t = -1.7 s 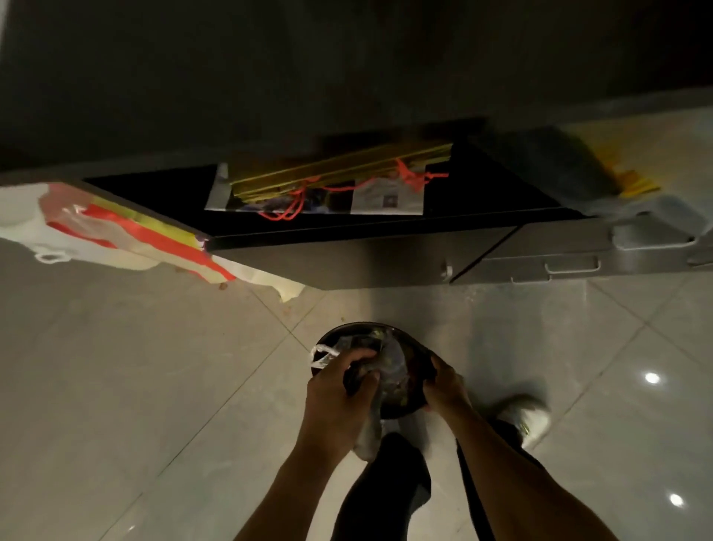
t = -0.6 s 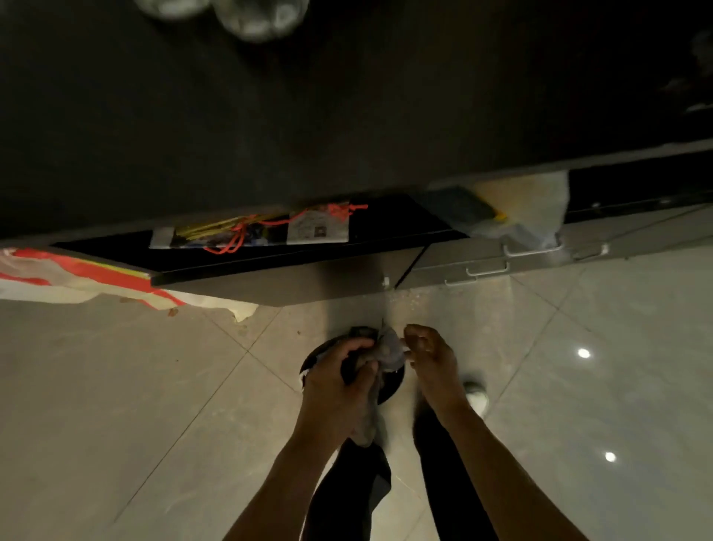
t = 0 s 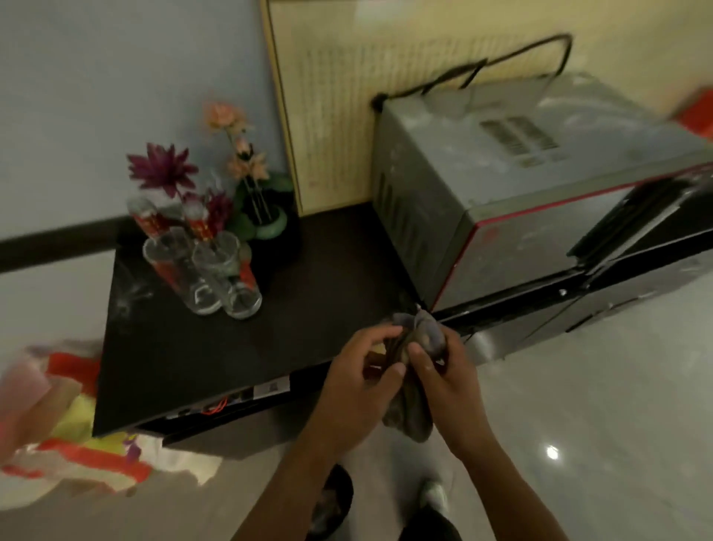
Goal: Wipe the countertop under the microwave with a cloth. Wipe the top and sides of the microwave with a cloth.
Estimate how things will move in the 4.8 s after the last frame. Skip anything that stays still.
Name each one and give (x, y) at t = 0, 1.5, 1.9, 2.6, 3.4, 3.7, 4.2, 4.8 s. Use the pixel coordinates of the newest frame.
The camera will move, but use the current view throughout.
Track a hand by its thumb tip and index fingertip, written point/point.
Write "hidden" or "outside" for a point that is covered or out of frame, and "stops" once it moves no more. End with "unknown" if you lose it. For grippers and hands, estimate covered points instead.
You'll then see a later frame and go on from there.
gray cleaning cloth: (414, 374) (632, 154) (668, 135) (681, 135) (637, 105) (640, 107) (625, 107) (609, 88)
left hand: (402, 365)/(404, 332) (616, 183)/(606, 181) (646, 176)/(628, 165) (644, 176)/(624, 167) (640, 177)/(622, 169) (641, 173)/(623, 167) stops
right hand: (416, 346)/(420, 323) (620, 163)/(614, 154) (660, 140)/(662, 116) (676, 150)/(661, 115) (637, 113)/(627, 94) (637, 120)/(623, 94) (626, 117)/(606, 98) (608, 95)/(597, 91)

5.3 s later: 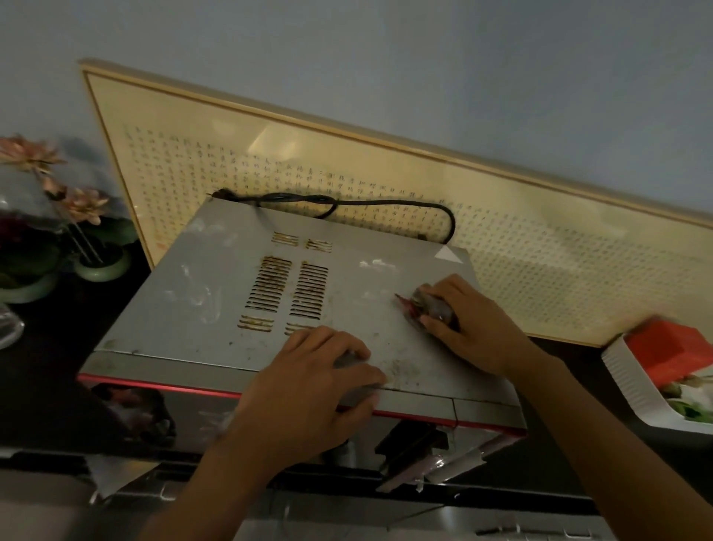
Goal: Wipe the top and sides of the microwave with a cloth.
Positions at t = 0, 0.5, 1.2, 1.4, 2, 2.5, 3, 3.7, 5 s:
gray cleaning cloth: (429, 308) (405, 329) (413, 361) (434, 269) (400, 257) (380, 298) (325, 287) (403, 319) (340, 377)
left hand: (374, 394)/(379, 374) (373, 396)/(380, 376) (365, 384)/(367, 369) (370, 392)/(368, 374) (374, 392)/(370, 373) (373, 389)/(371, 372) (374, 392)/(369, 375) (353, 370)/(341, 370) (330, 386)/(337, 358)
right hand: (423, 316)/(422, 292) (400, 336)/(398, 309) (408, 381)/(398, 338) (424, 270)/(433, 271) (396, 254)/(405, 263) (378, 298)/(372, 284) (321, 288)/(320, 276) (397, 324)/(399, 313) (375, 341)/(352, 314)

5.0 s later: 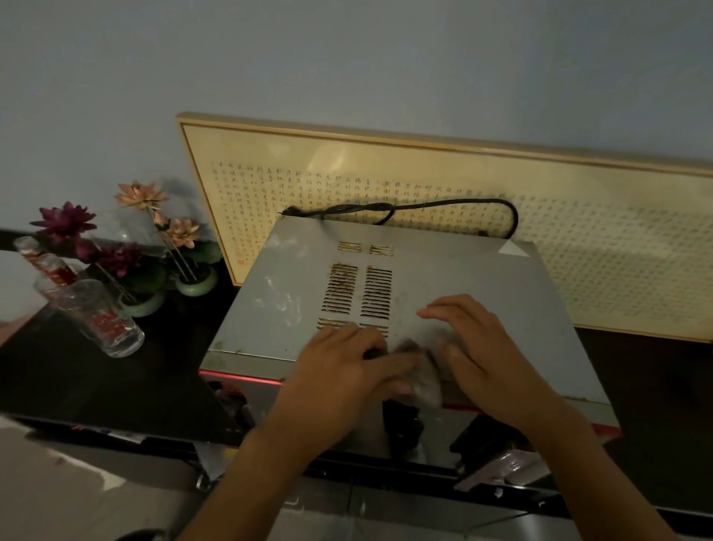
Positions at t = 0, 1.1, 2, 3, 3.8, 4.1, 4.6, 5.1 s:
gray cleaning cloth: (414, 371) (302, 331) (290, 286) (285, 233) (318, 235) (286, 246) (286, 289) (341, 357)
left hand: (406, 380)/(409, 354) (298, 345)/(298, 318) (289, 298)/(289, 282) (282, 230)/(282, 224) (325, 248)/(331, 234) (277, 250)/(280, 236) (280, 294)/(292, 275) (350, 373)/(361, 347)
right hand: (445, 337)/(421, 313) (413, 339)/(414, 326) (412, 338)/(416, 325) (414, 334)/(414, 326) (417, 333)/(416, 326) (417, 333)/(416, 327) (417, 332)/(415, 327) (417, 331)/(418, 321)

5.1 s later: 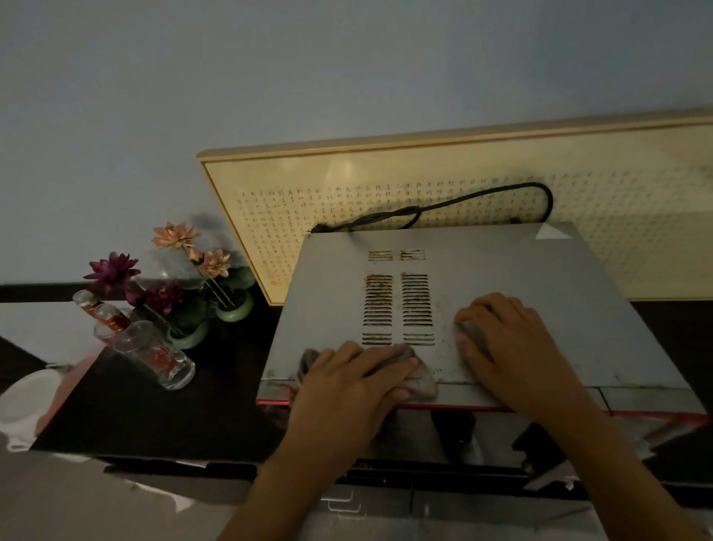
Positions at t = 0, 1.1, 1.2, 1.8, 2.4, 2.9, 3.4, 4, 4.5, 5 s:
gray cleaning cloth: (392, 371) outside outside (647, 430) (682, 408) (661, 405) (627, 434) (609, 442) (611, 445) (620, 440)
left hand: (404, 387)/(410, 359) (704, 396)/(693, 383) (703, 389)/(678, 382) (689, 381)/(664, 374) (685, 382)/(657, 375) stops
right hand: (465, 334)/(464, 323) outside outside (653, 431)/(627, 420) (692, 411)/(657, 386) (670, 408)/(645, 385) (636, 430)/(612, 426) (616, 439)/(597, 431) (611, 435)/(601, 440) (616, 440)/(615, 437)

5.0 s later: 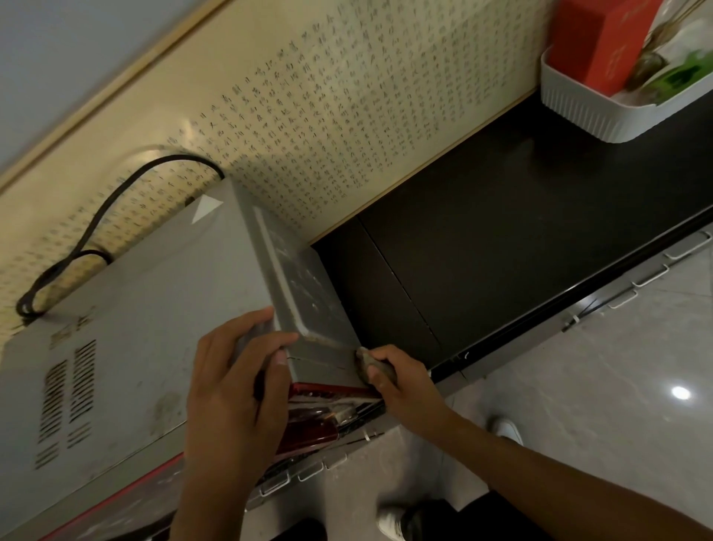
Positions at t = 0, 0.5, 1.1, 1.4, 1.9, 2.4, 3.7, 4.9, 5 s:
gray cleaning cloth: (370, 365) (355, 332) (334, 313) (316, 305) (334, 315) (329, 313) (302, 271) (312, 265) (305, 271)
right hand: (367, 366)/(364, 365) (354, 328)/(348, 320) (337, 310)/(331, 298) (321, 307)/(311, 290) (338, 316)/(328, 305) (335, 317)/(324, 306) (306, 270)/(295, 263) (315, 261)/(307, 257) (308, 271)/(301, 257)

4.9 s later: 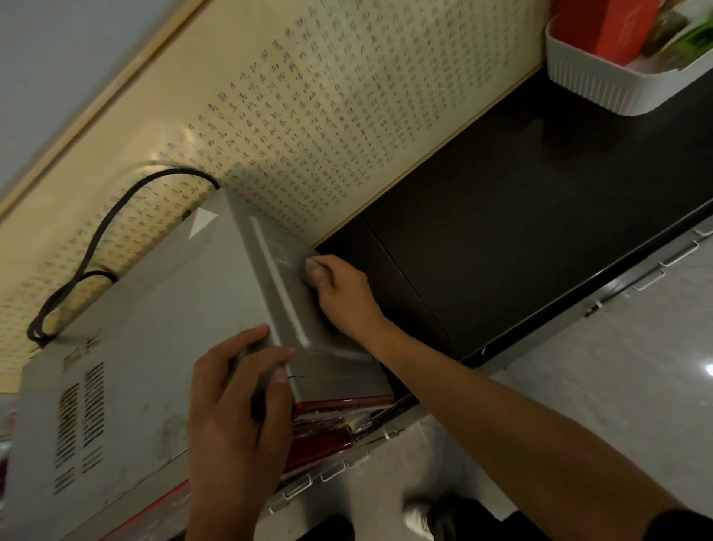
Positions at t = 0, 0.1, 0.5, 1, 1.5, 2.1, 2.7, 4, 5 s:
gray cleaning cloth: (314, 271) (306, 278) (300, 267) (270, 240) (250, 223) (269, 256) (313, 247) (361, 344) (281, 447)
left hand: (274, 367)/(287, 354) (274, 368)/(287, 353) (274, 368)/(288, 352) (275, 369)/(290, 353) (277, 370)/(290, 354) (277, 370)/(291, 355) (274, 368)/(290, 355) (274, 372)/(285, 350) (222, 507)/(209, 450)
right hand: (316, 267)/(308, 263) (310, 279)/(302, 264) (300, 266)/(294, 252) (275, 239)/(268, 229) (254, 223)/(246, 207) (281, 257)/(269, 242) (314, 247)/(306, 246) (361, 344)/(353, 338) (279, 456)/(278, 443)

